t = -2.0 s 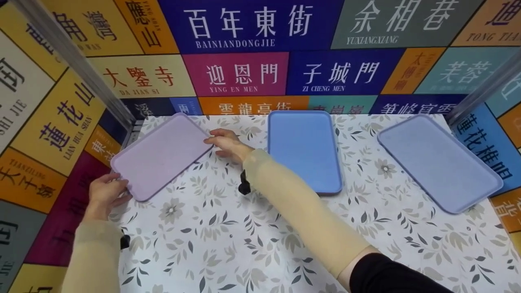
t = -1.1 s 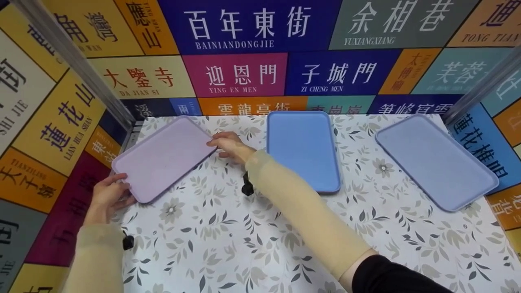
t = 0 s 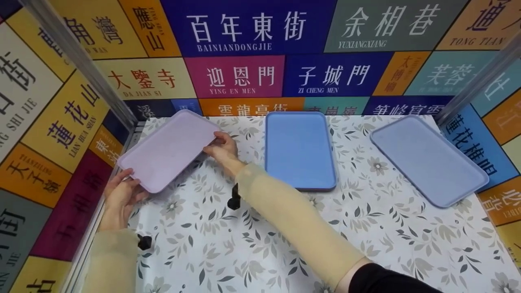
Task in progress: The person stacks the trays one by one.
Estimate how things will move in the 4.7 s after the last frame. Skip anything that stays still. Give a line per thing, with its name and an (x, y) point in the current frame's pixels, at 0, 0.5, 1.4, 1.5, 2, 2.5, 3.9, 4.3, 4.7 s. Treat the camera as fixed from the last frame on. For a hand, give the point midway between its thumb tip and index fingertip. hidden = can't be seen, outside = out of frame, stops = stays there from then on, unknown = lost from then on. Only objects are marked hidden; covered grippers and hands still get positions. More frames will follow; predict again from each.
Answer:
pink-lilac tray: (169, 151) (173, 148) (182, 149) (183, 149) (189, 156) (189, 171) (215, 163) (234, 156) (255, 153)
left hand: (144, 172) (148, 169) (156, 172) (154, 171) (144, 167) (158, 165) (188, 158) (207, 153) (227, 149)
right hand: (214, 138) (215, 142) (220, 145) (221, 145) (230, 145) (232, 150) (255, 142) (273, 137) (292, 136)

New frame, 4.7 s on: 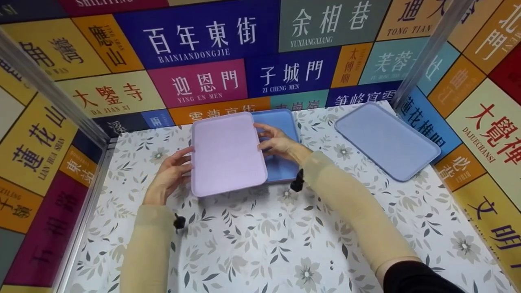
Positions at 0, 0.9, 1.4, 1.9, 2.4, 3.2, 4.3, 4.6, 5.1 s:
pink-lilac tray: (227, 153) (265, 144) (269, 144) stops
left hand: (200, 153) (238, 143) (245, 144) (244, 144) (247, 143) (277, 133) (327, 126) (337, 129) (349, 135)
right hand: (261, 133) (296, 128) (300, 130) (301, 132) (302, 136) (326, 131) (400, 136) (422, 144) (427, 155)

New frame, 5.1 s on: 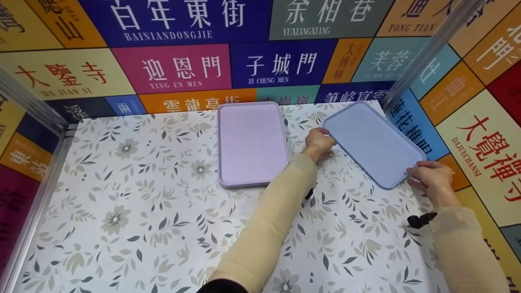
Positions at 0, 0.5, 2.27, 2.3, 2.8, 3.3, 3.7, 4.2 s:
pale periwinkle tray: (374, 144) (375, 144) (367, 141) (367, 141) (367, 150) (366, 155) (356, 153) (336, 149)
left hand: (338, 136) (344, 142) (342, 137) (342, 137) (338, 140) (333, 141) (323, 138) (302, 134)
right hand: (414, 162) (414, 164) (403, 165) (404, 165) unknown

